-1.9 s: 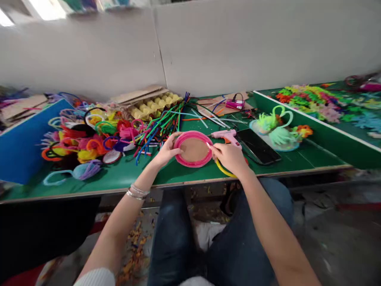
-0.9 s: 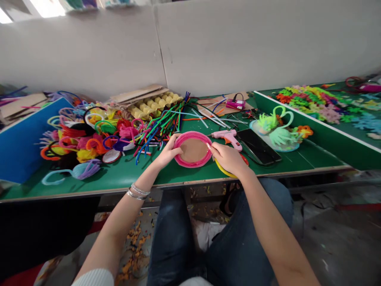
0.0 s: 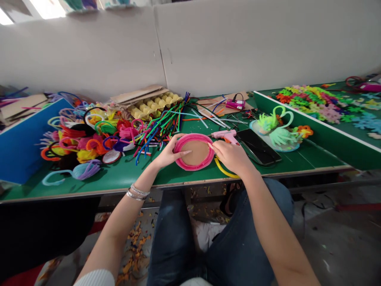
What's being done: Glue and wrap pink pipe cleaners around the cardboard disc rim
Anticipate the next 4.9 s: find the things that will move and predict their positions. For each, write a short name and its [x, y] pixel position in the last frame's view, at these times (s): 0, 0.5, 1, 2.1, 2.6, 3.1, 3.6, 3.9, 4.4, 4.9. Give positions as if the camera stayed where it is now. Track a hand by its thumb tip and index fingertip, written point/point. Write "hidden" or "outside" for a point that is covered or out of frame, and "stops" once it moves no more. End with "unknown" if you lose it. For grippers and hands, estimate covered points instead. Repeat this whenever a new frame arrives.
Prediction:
left hand: [190, 152]/[187, 137] [189, 153]/[188, 137] [189, 152]/[188, 136] [141, 123]/[156, 118] unknown
right hand: [211, 147]/[212, 151] [211, 148]/[212, 153] [211, 148]/[212, 155] [206, 150]/[206, 155] [206, 150]/[205, 154] [207, 151]/[206, 155] [205, 152]/[207, 157] [204, 151]/[210, 158] [210, 142]/[216, 151] [213, 139]/[214, 146]

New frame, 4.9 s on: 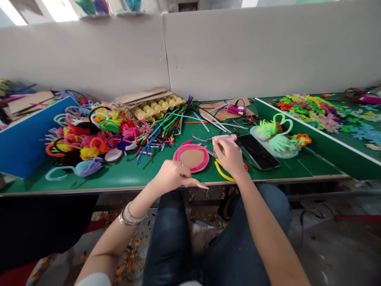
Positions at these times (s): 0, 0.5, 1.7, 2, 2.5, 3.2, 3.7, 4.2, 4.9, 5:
cardboard disc with pink pipe cleaner rim: [191, 158] [191, 158] [191, 148] [192, 149] [192, 150] [192, 150] [193, 151] [193, 151] [192, 154] [192, 155]
left hand: [200, 181]/[190, 183] [187, 151]/[188, 140] [187, 152]/[185, 134] [187, 153]/[186, 135] [187, 154]/[186, 137] [187, 155]/[186, 139] [187, 155]/[186, 139] [187, 155]/[186, 139] [187, 155]/[191, 136] [186, 150]/[191, 137]
right hand: [214, 143]/[214, 149] [214, 144]/[214, 149] [208, 147]/[213, 150] [210, 147]/[212, 148] [208, 149]/[209, 149] [208, 149]/[209, 152] stops

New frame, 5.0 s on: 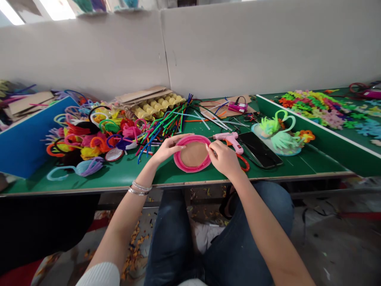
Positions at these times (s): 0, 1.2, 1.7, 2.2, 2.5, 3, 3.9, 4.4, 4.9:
cardboard disc with pink pipe cleaner rim: [193, 153] [188, 161] stops
left hand: [186, 148]/[192, 135] [189, 152]/[192, 143] [190, 152]/[191, 145] [191, 151]/[191, 145] [191, 151]/[192, 145] [189, 149]/[191, 144] stops
right hand: [209, 148]/[209, 152] [203, 154]/[205, 158] [202, 154]/[204, 159] [202, 154]/[204, 159] [203, 154]/[205, 160] [204, 150]/[208, 157] stops

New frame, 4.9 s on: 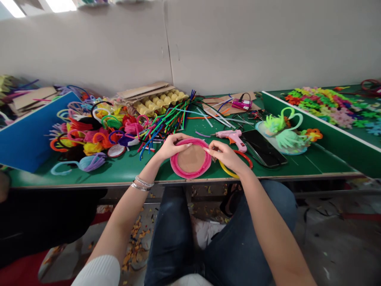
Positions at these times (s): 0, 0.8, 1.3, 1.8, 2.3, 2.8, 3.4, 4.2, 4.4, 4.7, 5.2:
left hand: [192, 145]/[193, 140] [192, 146]/[193, 141] [192, 146]/[193, 141] [192, 146]/[193, 140] [189, 149]/[195, 138] [184, 136]/[195, 135] [185, 145]/[188, 148] [127, 137]/[129, 139] [170, 148]/[168, 152] [197, 161]/[192, 164] [198, 164]/[190, 167]
right hand: [205, 149]/[212, 153] [204, 149]/[211, 154] [207, 148]/[215, 152] [206, 149]/[215, 150] [208, 147]/[216, 147] [207, 146]/[217, 145] [206, 144]/[203, 140] [256, 122]/[242, 125] [227, 134]/[218, 137] [197, 156]/[199, 161] [198, 161]/[206, 166]

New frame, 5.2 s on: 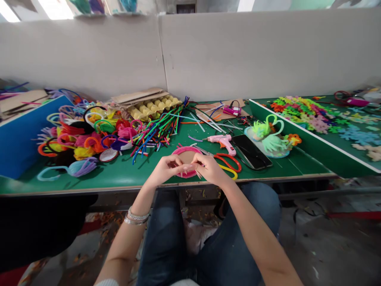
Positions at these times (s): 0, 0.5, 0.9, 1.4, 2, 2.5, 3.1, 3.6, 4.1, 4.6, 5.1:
left hand: [188, 167]/[181, 170] [185, 158]/[180, 165] [146, 147]/[151, 145] [183, 157]/[180, 149] [210, 176]/[204, 159] [201, 177]/[198, 178] [202, 171]/[200, 172] [197, 178]/[193, 185] [196, 189]/[196, 193] [180, 173]/[184, 185] [169, 169]/[172, 176]
right hand: [188, 164]/[196, 169] [200, 164]/[205, 170] [224, 159]/[232, 174] [220, 158]/[217, 163] [203, 164]/[206, 166] [203, 169]/[206, 166] [202, 163]/[198, 166] [203, 161]/[198, 176] [209, 167]/[199, 186] [215, 171]/[190, 181] [222, 160]/[195, 168]

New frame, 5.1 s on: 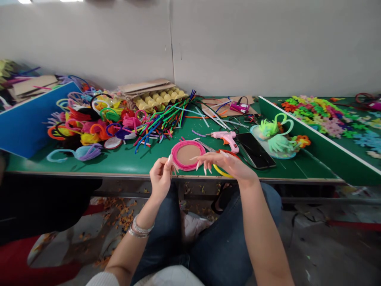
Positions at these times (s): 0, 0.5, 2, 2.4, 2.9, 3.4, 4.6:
left hand: [170, 160]/[172, 167] [163, 166]/[165, 180] [155, 150]/[155, 144] [186, 156]/[175, 141] [185, 156]/[176, 142] [184, 155]/[175, 141] [180, 148]/[176, 141]
right hand: [223, 154]/[195, 161] [211, 143]/[200, 148] [199, 163]/[195, 166] [199, 167]/[192, 169] [210, 143]/[205, 141] [203, 147]/[200, 140] [203, 147]/[202, 140]

